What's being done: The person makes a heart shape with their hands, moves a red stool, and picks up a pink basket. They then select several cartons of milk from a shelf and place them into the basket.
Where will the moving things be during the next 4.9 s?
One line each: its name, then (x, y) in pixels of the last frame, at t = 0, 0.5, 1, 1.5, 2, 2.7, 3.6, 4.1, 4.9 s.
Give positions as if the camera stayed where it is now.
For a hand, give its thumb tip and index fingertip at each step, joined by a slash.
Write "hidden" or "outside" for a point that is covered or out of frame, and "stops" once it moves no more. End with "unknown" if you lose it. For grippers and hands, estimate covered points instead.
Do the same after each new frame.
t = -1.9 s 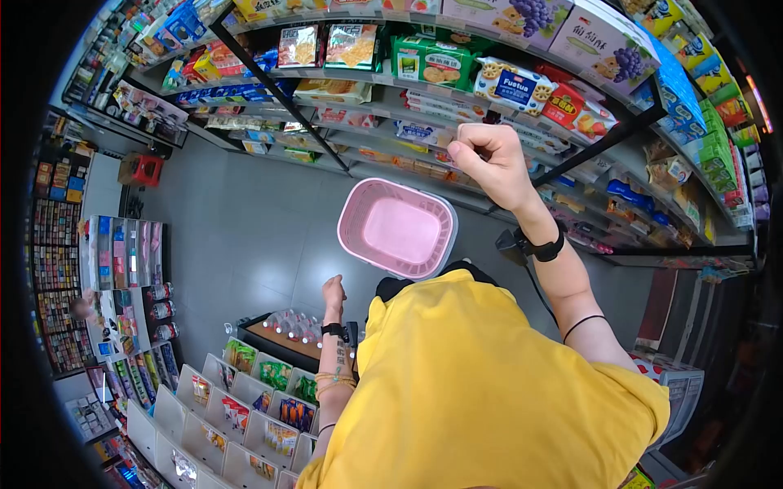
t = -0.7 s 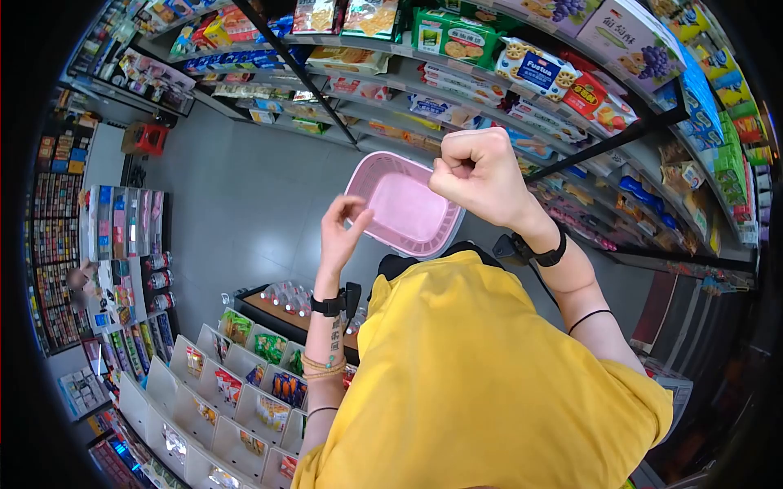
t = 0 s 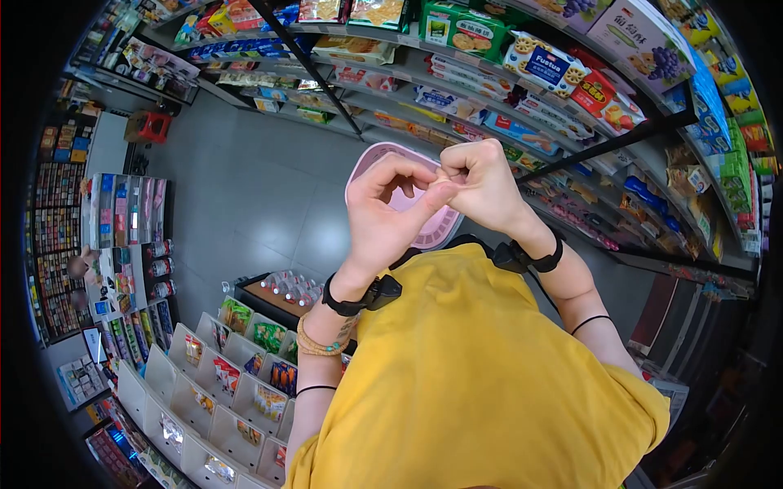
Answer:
left hand: (449, 193)/(432, 180) (464, 212)/(426, 185) (442, 214)/(427, 195) (459, 223)/(428, 197) (448, 221)/(431, 200) (441, 216)/(429, 200) (431, 210)/(429, 204) (304, 188)/(396, 182) (378, 187)/(389, 190)
right hand: (436, 185)/(470, 181) (434, 188)/(458, 188) (438, 203)/(457, 196) (433, 205)/(453, 201) (438, 205)/(463, 200) (437, 206)/(463, 198) (447, 213)/(478, 208) (475, 248)/(481, 248) (516, 173)/(556, 174)

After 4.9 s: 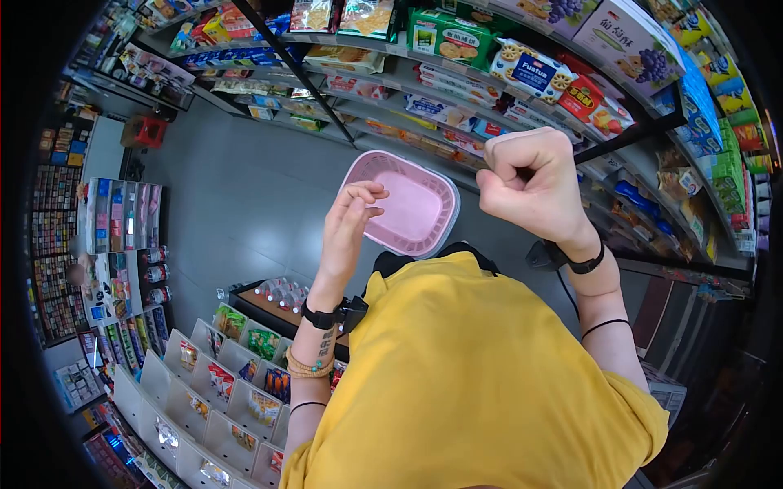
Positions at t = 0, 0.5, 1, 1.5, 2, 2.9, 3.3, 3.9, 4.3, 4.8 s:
left hand: (360, 197)/(372, 200) (348, 190)/(366, 210) (339, 192)/(358, 207) (359, 205)/(368, 218) (350, 181)/(349, 223) (389, 294)/(385, 292) (416, 282)/(418, 275) (369, 277)/(364, 273) (320, 261)/(307, 255) (327, 238)/(307, 233)
right hand: (491, 182)/(531, 182) (485, 241)/(495, 237) (486, 271)/(488, 269) (461, 160)/(503, 167) (450, 181)/(492, 186) (472, 274)/(486, 267) (464, 287)/(475, 281) (482, 258)/(499, 253) (468, 253)/(485, 249) (439, 237)/(458, 232)

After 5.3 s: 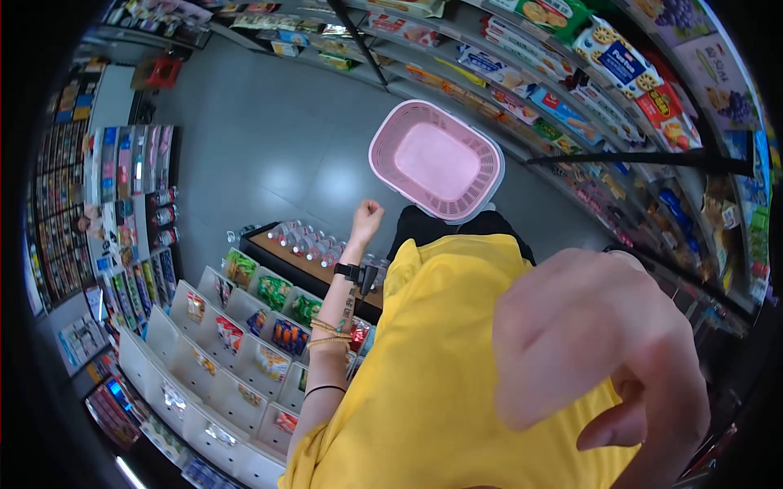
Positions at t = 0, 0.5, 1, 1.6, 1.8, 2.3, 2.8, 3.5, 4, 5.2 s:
pink plastic basket: (436, 161) (436, 161) (437, 164) (444, 208) (412, 223) (347, 226) (360, 243) (365, 227) (388, 202) (521, 213)
red plastic stool: hidden hidden hidden (462, 160) (462, 160) (448, 151) (438, 145) (457, 154) (527, 209) (609, 270)
left hand: (381, 210)/(377, 209) (373, 184)/(365, 178) (377, 157)/(369, 144) (379, 214)/(380, 212) (346, 243)/(349, 240) (325, 276)/(326, 275) (339, 287)/(340, 287) (345, 268)/(345, 270) (363, 239)/(360, 241) (488, 238)/(480, 237)
right hand: (583, 452)/(579, 484) (539, 276)/(530, 205) (482, 210)/(499, 206) (489, 246)/(493, 233) (477, 244)/(476, 233) (451, 190)/(452, 170) (447, 173)/(449, 157) (460, 181)/(473, 178) (520, 235)/(529, 228) (595, 278)/(593, 277)

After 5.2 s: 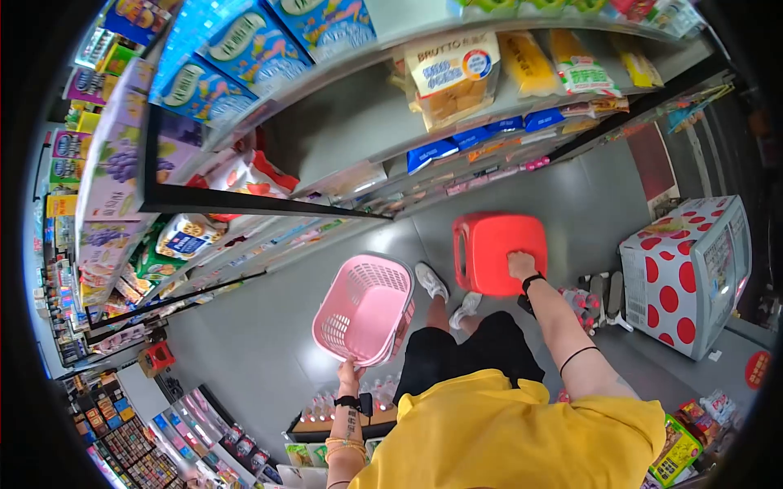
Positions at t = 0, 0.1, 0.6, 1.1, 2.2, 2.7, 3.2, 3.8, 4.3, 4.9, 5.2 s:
pink plastic basket: (363, 312) (367, 311) (388, 316) (405, 309) (487, 251) (491, 264) stops
red plastic stool: (502, 254) (497, 249) (480, 232) (479, 235) hidden hidden hidden hidden hidden hidden hidden
left hand: (353, 357)/(352, 357) (356, 357)/(355, 357) (371, 364)/(372, 363) (388, 360)/(389, 356) (439, 288)/(438, 284) (461, 240)/(452, 232) (731, 245)/(736, 237) unknown
right hand: (511, 263)/(512, 261) (508, 262)/(509, 259) (491, 253)/(494, 246) (488, 253)/(490, 249) (545, 253)/(544, 244) (535, 250)/(537, 239) (515, 391)/(495, 381) (530, 418)/(497, 351) (533, 438)/(485, 371) outside outside

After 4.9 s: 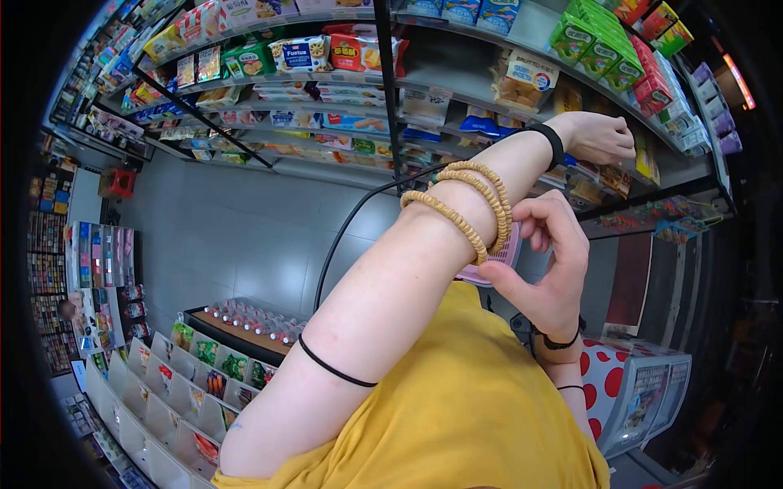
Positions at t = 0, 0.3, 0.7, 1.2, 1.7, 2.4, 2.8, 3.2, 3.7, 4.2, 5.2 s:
left hand: (608, 152)/(608, 145) (592, 146)/(593, 141) (565, 149)/(565, 142) (602, 111)/(603, 106) (621, 77)/(623, 69) (612, 23)/outside outside (512, 3)/(526, 10) (509, 15)/(522, 20) (567, 167)/(570, 160) (504, 222)/(503, 215)
right hand: (484, 260)/(516, 220) (475, 256)/(497, 225) (469, 237)/(469, 205) (446, 275)/(462, 230) (422, 294)/(442, 249) (454, 262)/(464, 220) (456, 273)/(463, 231) (444, 283)/(453, 237) (443, 300)/(441, 257) (483, 267)/(475, 228) (430, 270)/(368, 196)

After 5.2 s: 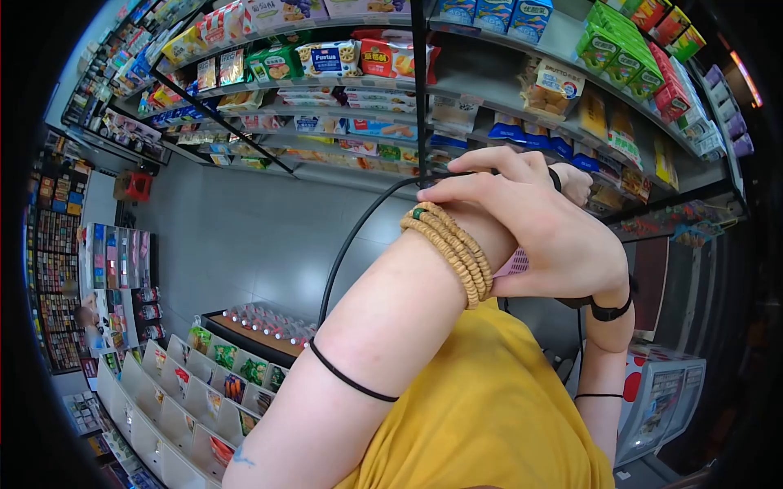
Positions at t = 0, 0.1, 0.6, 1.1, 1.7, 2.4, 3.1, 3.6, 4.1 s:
left hand: (537, 228)/(535, 221) (534, 236)/(532, 230) (542, 233)/(540, 226) (572, 211)/(572, 204) (725, 102)/(720, 83) (493, 132)/(487, 127) (419, 228)/(415, 226) (683, 168)/(680, 152) (563, 246)/(567, 240)
right hand: (493, 276)/(445, 203) (490, 278)/(441, 206) (474, 286)/(431, 217) (447, 313)/(402, 239) (447, 305)/(466, 262) (472, 284)/(480, 256) (466, 297)/(457, 260) (497, 320)/(490, 278) (431, 318)/(453, 273)

